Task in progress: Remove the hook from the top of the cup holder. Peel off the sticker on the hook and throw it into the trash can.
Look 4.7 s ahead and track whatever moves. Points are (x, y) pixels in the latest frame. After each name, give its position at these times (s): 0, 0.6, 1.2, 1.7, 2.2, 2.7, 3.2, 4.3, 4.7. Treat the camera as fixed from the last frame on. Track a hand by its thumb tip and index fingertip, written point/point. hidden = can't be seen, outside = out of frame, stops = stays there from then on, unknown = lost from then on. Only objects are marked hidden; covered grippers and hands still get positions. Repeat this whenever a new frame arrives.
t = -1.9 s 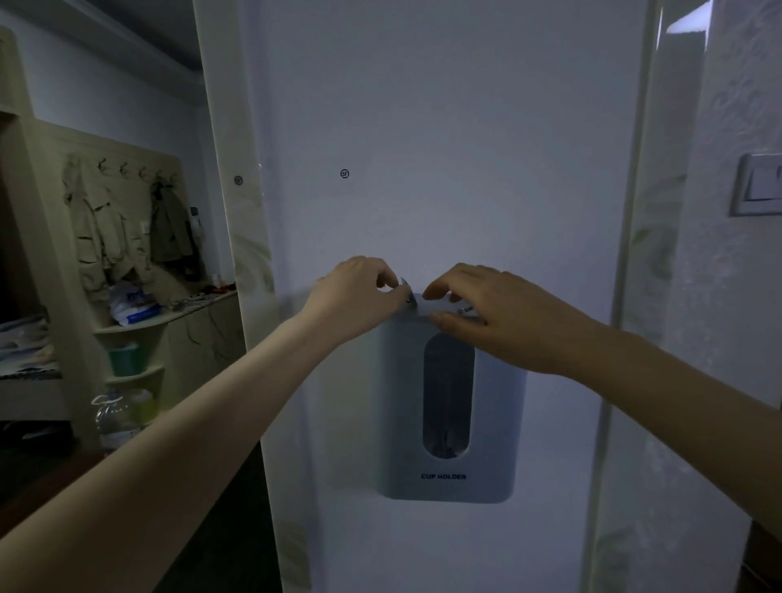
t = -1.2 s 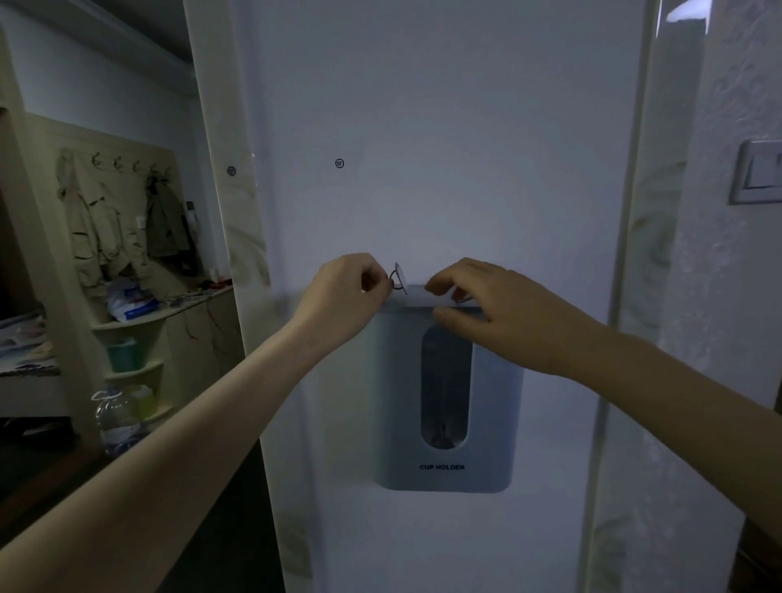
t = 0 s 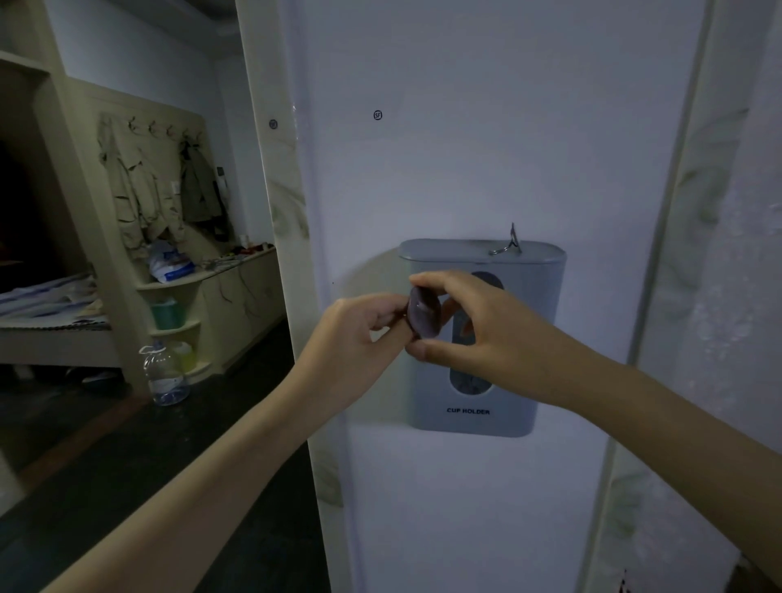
oval metal adhesive hook: (423, 312) (417, 320) (403, 333) (388, 345) (365, 372) (351, 455) (354, 585) outside outside
clear sticker backing film: (424, 312) (418, 320) (404, 333) (406, 335) (398, 351) (377, 451) hidden hidden hidden
left hand: (418, 317)/(436, 319) (417, 328)/(430, 328) (404, 339)/(418, 341) (384, 352)/(398, 357) (361, 379)/(373, 390) (349, 455)/(358, 477) (350, 583)/outside outside outside
right hand: (402, 343)/(399, 282) (411, 338)/(404, 292) (404, 339)/(414, 336) (412, 325)/(421, 329) (408, 339)/(418, 343) (391, 446)/(400, 449) (390, 577)/(396, 581) outside outside

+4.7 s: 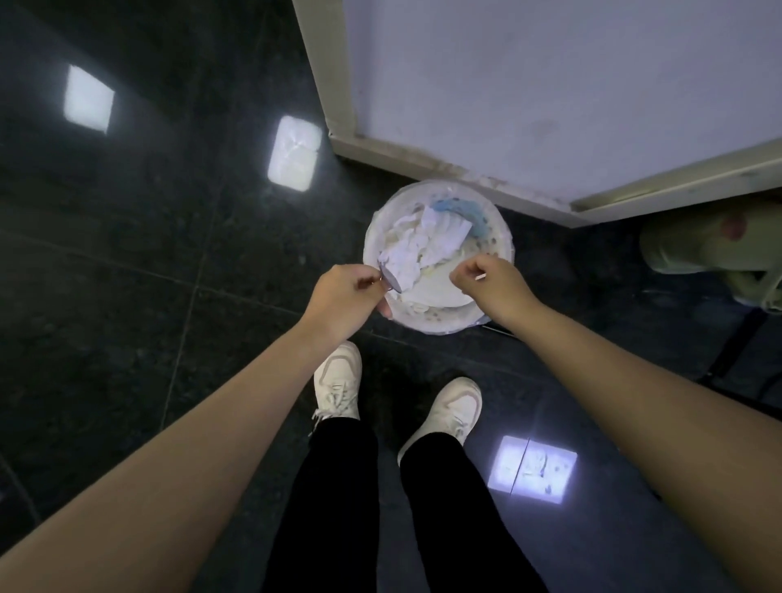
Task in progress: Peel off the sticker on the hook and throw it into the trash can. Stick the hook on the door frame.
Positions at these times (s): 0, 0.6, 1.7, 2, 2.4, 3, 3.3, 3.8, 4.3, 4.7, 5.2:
oval metal adhesive hook: (390, 279) (384, 278) (381, 286) (395, 288) (443, 301) hidden hidden hidden hidden hidden hidden
left hand: (385, 280)/(398, 299) (379, 278)/(388, 296) (379, 285)/(392, 301) (391, 295)/(407, 312) (423, 322)/(472, 393) unknown
right hand: (449, 270)/(451, 274) (421, 267)/(420, 270) (429, 275)/(426, 275) (421, 268)/(409, 279) (462, 252)/(435, 280) unknown

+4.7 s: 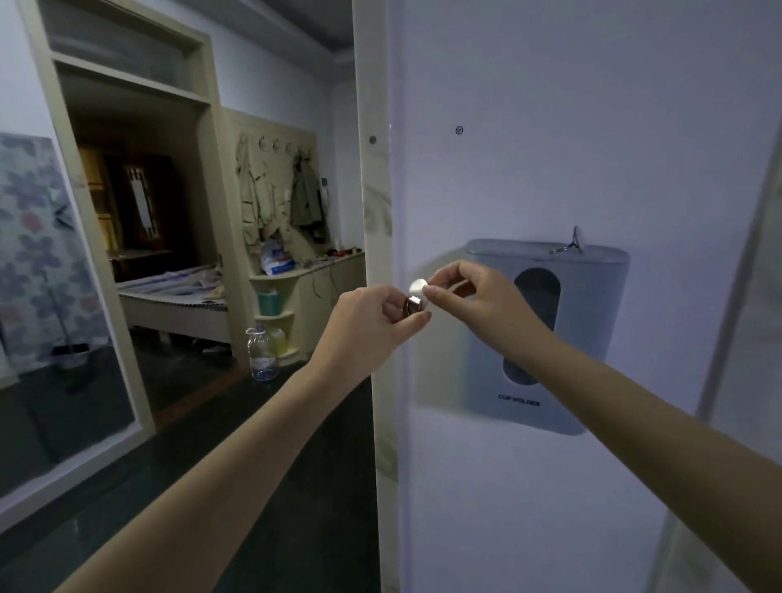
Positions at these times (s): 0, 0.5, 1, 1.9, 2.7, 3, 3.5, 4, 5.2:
oval metal adhesive hook: (417, 293) (401, 239) (374, 148) (369, 100) stops
left hand: (430, 308)/(418, 308) (417, 249)/(397, 245) (365, 158)/(357, 154) (359, 118)/(358, 113) (361, 109)/(359, 106) (362, 110)/(360, 107) (363, 111)/(361, 109) (361, 111)/(361, 109) (367, 115)/(364, 79)
right hand: (421, 285)/(426, 287) (404, 223)/(412, 230) (380, 126)/(386, 133) (369, 80)/(374, 82) (372, 81)/(378, 83) (372, 81)/(379, 81) (369, 85)/(379, 83) (368, 85)/(382, 77) (375, 115)/(372, 79)

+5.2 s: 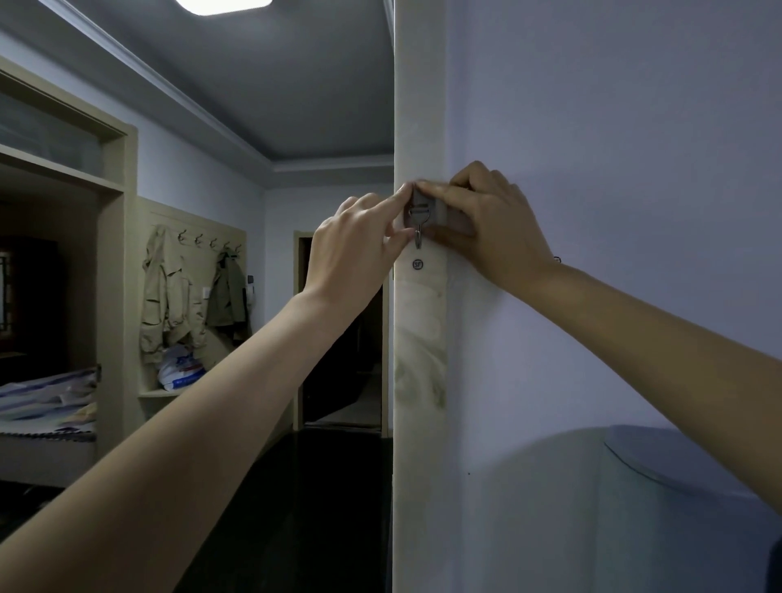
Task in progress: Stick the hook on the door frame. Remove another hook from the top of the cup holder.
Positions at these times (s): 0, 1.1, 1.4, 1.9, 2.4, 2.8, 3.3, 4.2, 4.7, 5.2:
left hand: (414, 227)/(411, 179) (430, 239)/(436, 213) (545, 262)/(537, 246) (776, 388)/(736, 387) outside outside outside outside outside outside
right hand: (423, 228)/(418, 181) (490, 257)/(478, 225) (584, 286)/(564, 259) (776, 371)/(734, 354) outside outside outside outside outside outside

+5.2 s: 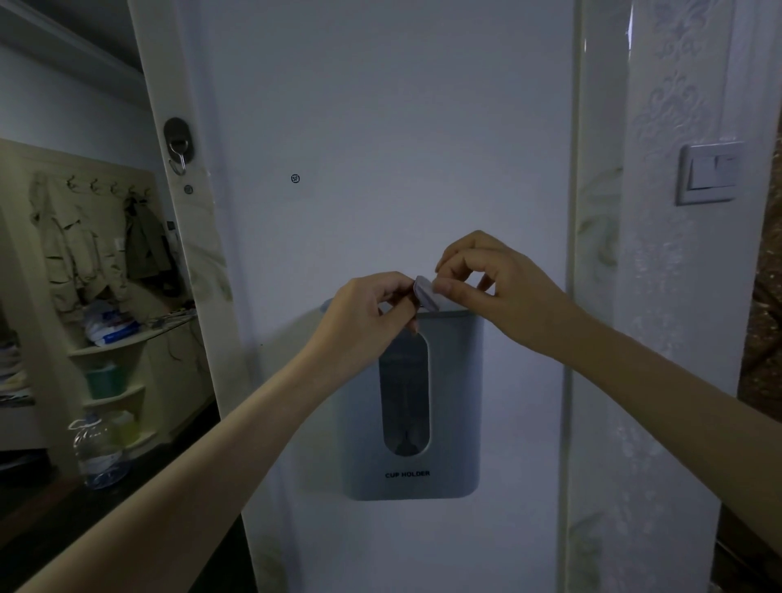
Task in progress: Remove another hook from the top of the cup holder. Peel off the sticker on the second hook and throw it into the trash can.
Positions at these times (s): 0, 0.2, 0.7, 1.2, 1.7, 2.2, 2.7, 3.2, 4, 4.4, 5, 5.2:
oval metal adhesive hook: (425, 293) (424, 294) (433, 298) (440, 327) (402, 428) outside outside outside outside outside outside outside
clear sticker backing film: (429, 291) (433, 289) (459, 276) hidden hidden hidden hidden hidden hidden hidden outside hidden
left hand: (415, 295)/(431, 307) (414, 297)/(430, 306) (420, 301)/(430, 319) (432, 326)/(443, 346) (393, 434)/(407, 446) outside outside outside outside outside outside outside
right hand: (433, 282)/(435, 290) (440, 276)/(438, 283) (467, 267)/(470, 275) (508, 282)/(508, 292) (483, 392)/(481, 397) (439, 578)/(439, 590) outside outside outside outside outside outside

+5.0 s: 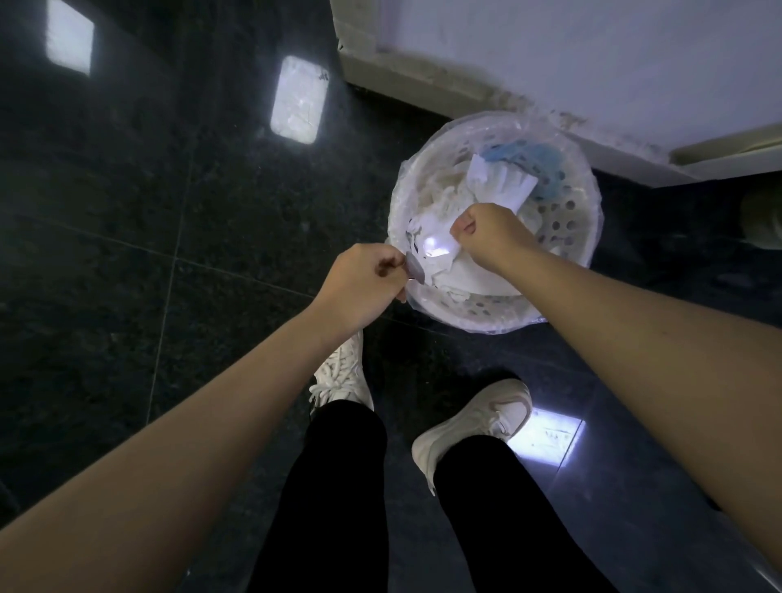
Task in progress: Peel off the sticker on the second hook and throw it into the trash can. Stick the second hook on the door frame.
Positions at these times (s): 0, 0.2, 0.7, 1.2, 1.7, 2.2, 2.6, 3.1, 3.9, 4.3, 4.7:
oval metal adhesive hook: (413, 268) (414, 266) (425, 282) (535, 362) hidden hidden hidden hidden hidden hidden hidden
left hand: (399, 265)/(410, 283) (399, 265)/(407, 283) (407, 281)/(431, 306) (504, 357)/(542, 407) unknown
right hand: (463, 222)/(459, 230) (462, 228)/(459, 229) (472, 257)/(469, 248) (554, 266)/(493, 339) unknown

